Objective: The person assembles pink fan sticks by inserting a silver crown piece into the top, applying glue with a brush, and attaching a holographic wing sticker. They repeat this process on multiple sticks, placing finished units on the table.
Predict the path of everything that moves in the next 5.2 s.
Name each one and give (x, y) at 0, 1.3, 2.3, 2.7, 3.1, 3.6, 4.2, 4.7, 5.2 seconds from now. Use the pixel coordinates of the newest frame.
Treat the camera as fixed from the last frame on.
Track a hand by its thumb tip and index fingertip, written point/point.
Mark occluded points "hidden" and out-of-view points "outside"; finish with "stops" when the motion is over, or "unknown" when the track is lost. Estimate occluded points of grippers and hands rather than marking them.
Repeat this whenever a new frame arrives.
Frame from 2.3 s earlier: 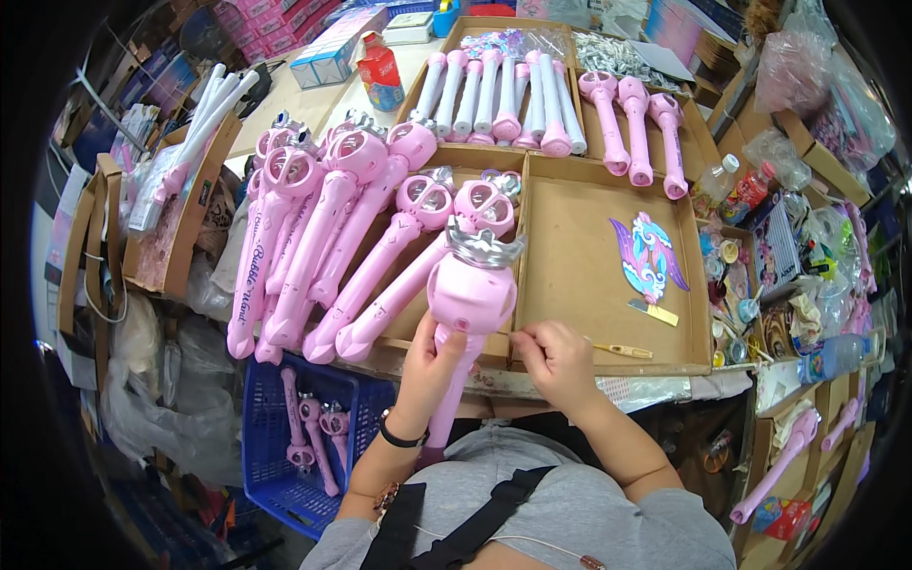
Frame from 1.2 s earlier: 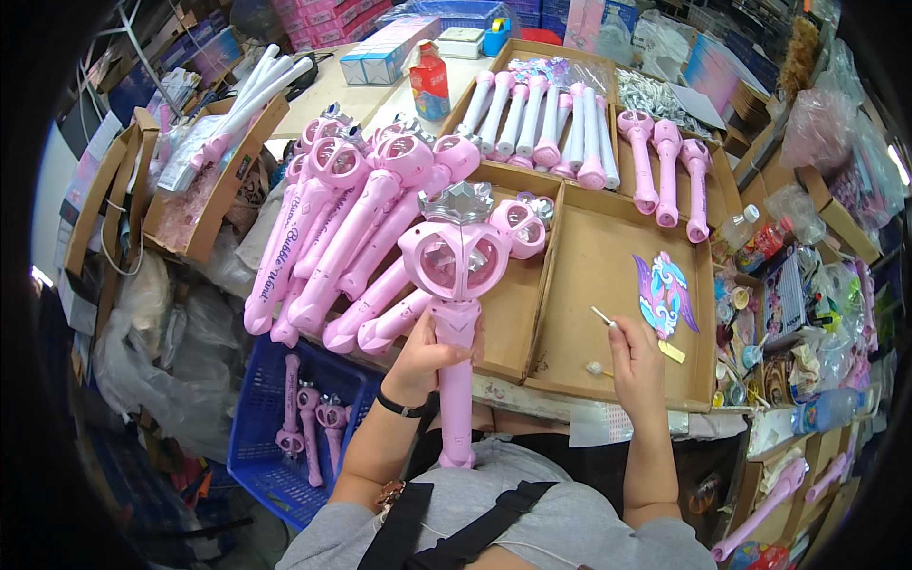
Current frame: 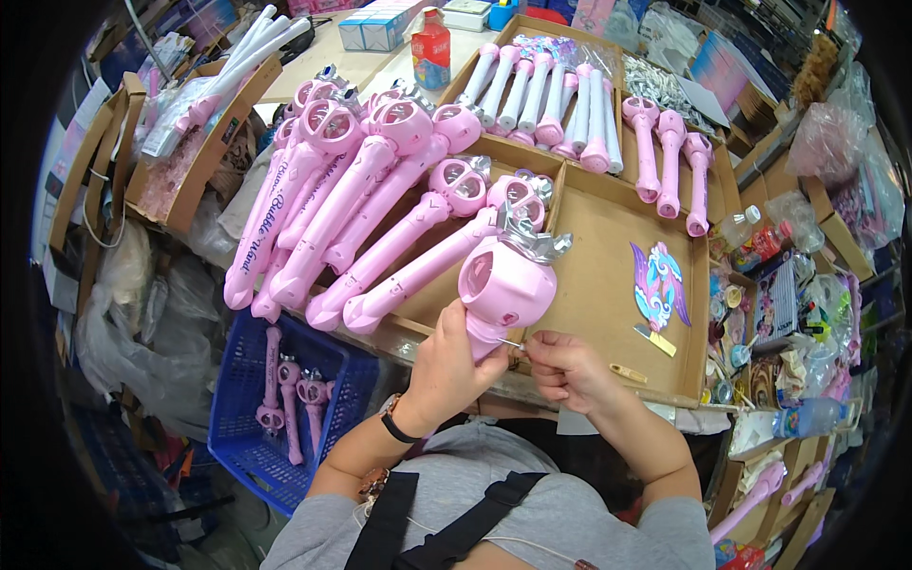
pink wand with silver crown: (483, 333) (455, 306) (479, 347) (460, 366) (474, 394) (447, 348) (477, 293) (484, 320) (491, 325)
small white screwdriver: (519, 345) (539, 336) hidden hidden hidden (501, 387) (520, 394) (588, 315) (597, 272)
left hand: (502, 347)/(467, 298) (441, 304)/(479, 299) (502, 348)/(477, 306) (484, 389)/(467, 334) (479, 421)/(475, 353) (470, 359)/(472, 321) (495, 330)/(488, 278) (493, 359)/(495, 302) (501, 358)/(503, 306)
right hand: (529, 346)/(528, 350) (534, 358)/(541, 345) (525, 338)/(536, 339) (507, 370)/(503, 375) (500, 400)/(495, 400) (501, 387)/(522, 406) (466, 412)/(502, 393) (529, 338)/(558, 310) (547, 280)/(567, 279)

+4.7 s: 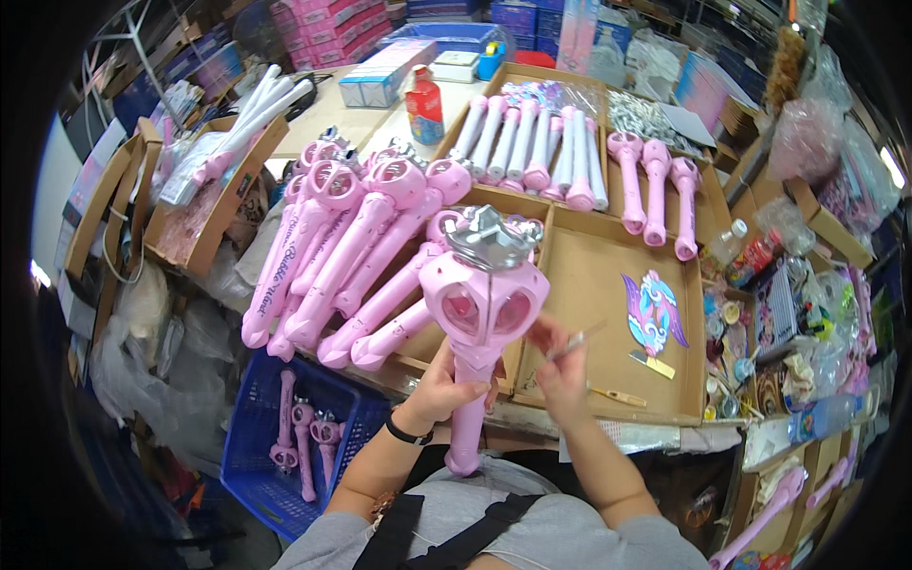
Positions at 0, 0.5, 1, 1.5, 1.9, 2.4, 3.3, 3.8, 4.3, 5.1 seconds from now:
pink wand with silver crown: (476, 353) (482, 357) (435, 335) (465, 321) (458, 336) (471, 325) (481, 326) (471, 339) (483, 336) (474, 336)
small white screwdriver: (573, 343) (578, 303) (507, 427) (515, 425) (512, 434) (518, 428) (526, 424) (523, 435) stops
left hand: (484, 387)/(486, 337) (492, 386)/(494, 340) (377, 322)/(453, 277) (480, 357)/(475, 310) (419, 334)/(468, 297) (486, 361)/(482, 312) (495, 354)/(487, 308) (426, 317)/(477, 285) (501, 367)/(487, 316) (487, 357)/(475, 316)
right hand: (518, 367)/(545, 341) (529, 314)/(550, 311) (459, 448)/(491, 427) (465, 439)/(500, 423) (465, 449)/(498, 432) (469, 440)/(504, 426) (477, 441)/(512, 426) (476, 454)/(510, 434) stops

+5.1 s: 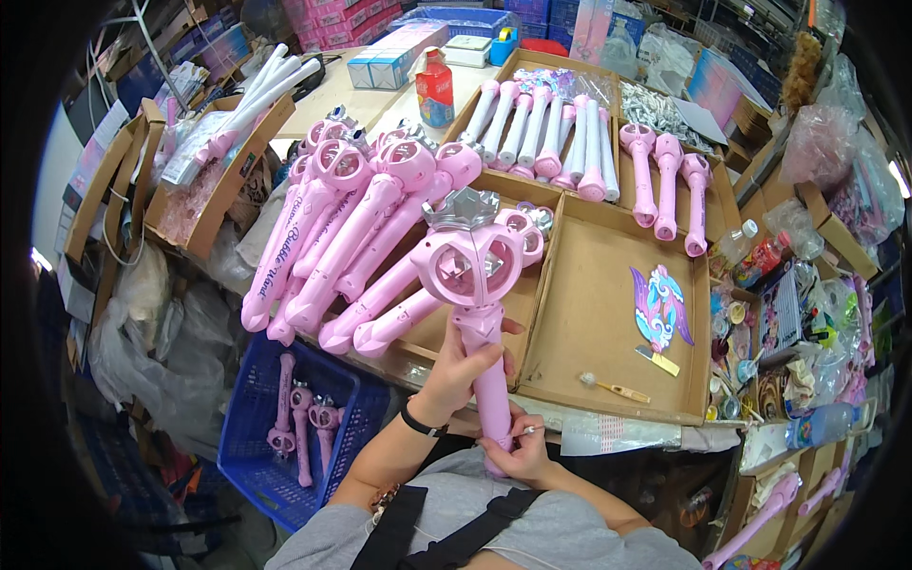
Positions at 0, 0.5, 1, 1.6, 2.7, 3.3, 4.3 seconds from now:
pink wand with silver crown: (480, 325) (480, 330) (475, 328) (475, 333) (462, 357) (484, 370) (481, 367)
small white screwdriver: (529, 429) (527, 431) (530, 431) (530, 431) (580, 299) stops
purple and blue wing: (648, 315) (648, 315) (648, 315) (648, 315) (683, 288) (618, 352) (602, 337)
left hand: (495, 347)/(483, 304) (497, 354)/(492, 311) (476, 340)/(476, 296) (493, 357)/(489, 312) (408, 298)/(495, 322) (460, 342)/(487, 314) (458, 339)/(484, 321)
right hand: (481, 441)/(513, 428) (479, 442)/(510, 429) (483, 443)/(513, 430) (480, 443)/(511, 429) (660, 318)/(651, 327) (542, 358)/(520, 357) (526, 346)/(514, 358)

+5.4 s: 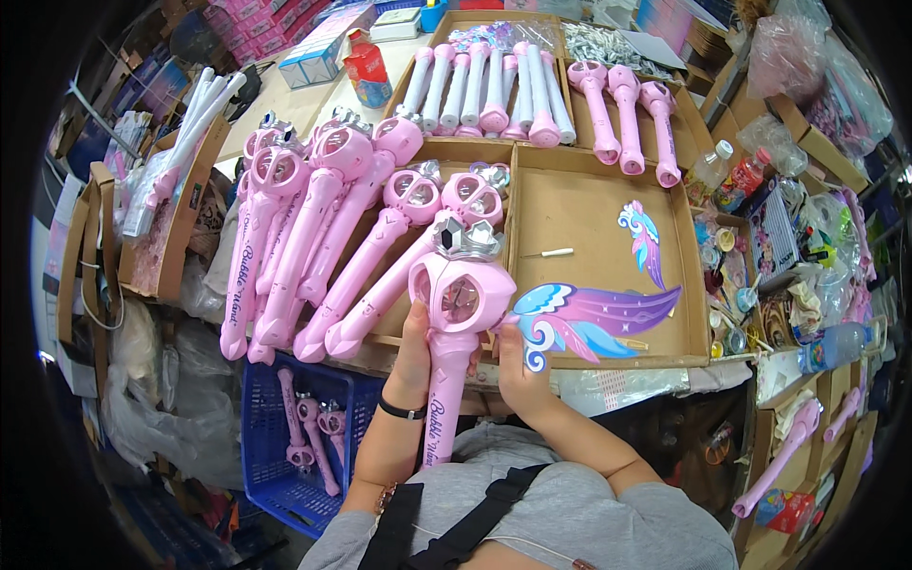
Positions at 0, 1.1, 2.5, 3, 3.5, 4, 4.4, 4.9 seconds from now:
pink wand with silver crown: (453, 346) (451, 345) (449, 360) (424, 344) (438, 366) (462, 372) (461, 366) (486, 283)
purple and blue wing: (587, 319) (557, 288) (648, 234) (701, 230) (577, 315) (607, 305) (614, 291) (564, 277)
left hand: (415, 294)/(476, 307) (412, 298)/(473, 317) (416, 313)/(466, 322) (382, 295)/(449, 301) (395, 314)/(463, 325) (423, 326)/(481, 334) (450, 357)/(450, 276) (491, 313)/(488, 265)
right hand: (504, 327)/(496, 340) (486, 315)/(482, 329) (659, 260)/(668, 265) (682, 255)/(688, 247) (483, 348)/(477, 356) (509, 345)/(498, 356) (549, 322)/(533, 341) (474, 397)/(485, 367)

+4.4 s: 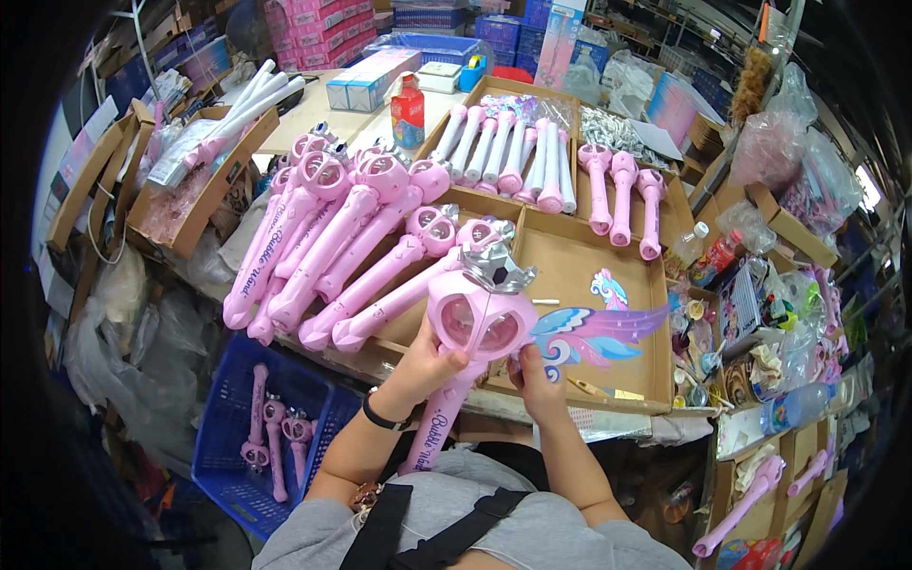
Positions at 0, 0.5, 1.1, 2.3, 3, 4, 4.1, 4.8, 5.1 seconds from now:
pink wand with silver crown: (459, 368) (487, 310) (477, 335) (469, 333) (670, 198) (674, 206) stops
purple and blue wing: (591, 335) (547, 323) stops
left hand: (458, 351)/(459, 296) (495, 323)/(494, 291) (435, 315)/(490, 293) (426, 298)/(488, 275) (446, 374)/(457, 365) (466, 368)/(476, 365) (466, 368)/(476, 366) (467, 376)/(476, 374) (457, 380)/(467, 378)
right hand: (536, 346)/(520, 363) (456, 413)/(468, 389) (455, 430)/(466, 408) (461, 440)/(468, 415) (651, 207)/(654, 213) (710, 246)/(730, 257) (711, 249)/(729, 262) (684, 238)/(709, 237) (695, 243)/(720, 248)

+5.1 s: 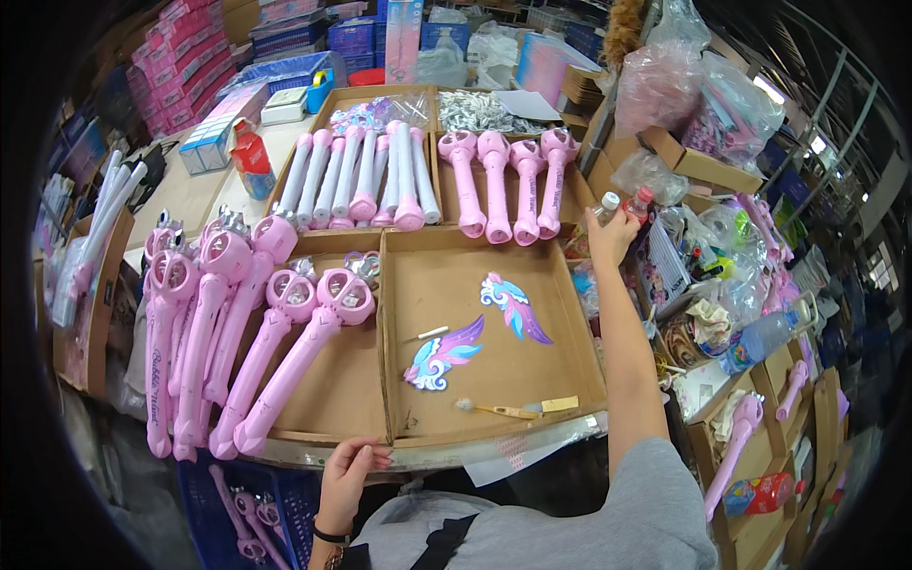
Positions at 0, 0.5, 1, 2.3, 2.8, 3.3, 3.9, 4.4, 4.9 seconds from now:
pink wand with silver crown: (554, 181) (555, 177) (558, 203) (541, 214) stops
pink wand with silver crown: (305, 351) (305, 351) (305, 351) (312, 323) (293, 399) (300, 393) (325, 413) (334, 427) (344, 447)
small white screwdriver: (428, 333) (428, 333) (428, 333) (428, 333) (422, 336) (446, 417) (384, 421) (361, 426) (387, 437)
left hand: (367, 449)/(377, 442) (360, 455)/(370, 448) (360, 459)/(369, 450) (319, 358)/(299, 327) (248, 433)/(299, 405) (295, 427)/(289, 396) (223, 401)/(286, 355) (276, 428)/(284, 364) (326, 461)/(289, 386)
right hand: (592, 211)/(623, 208) (541, 207)/(554, 200) (562, 227)/(560, 224) outside (436, 327)/(429, 317) (420, 423)/(424, 418) (400, 439)/(400, 428) (371, 433)/(377, 416) (392, 439)/(394, 434)

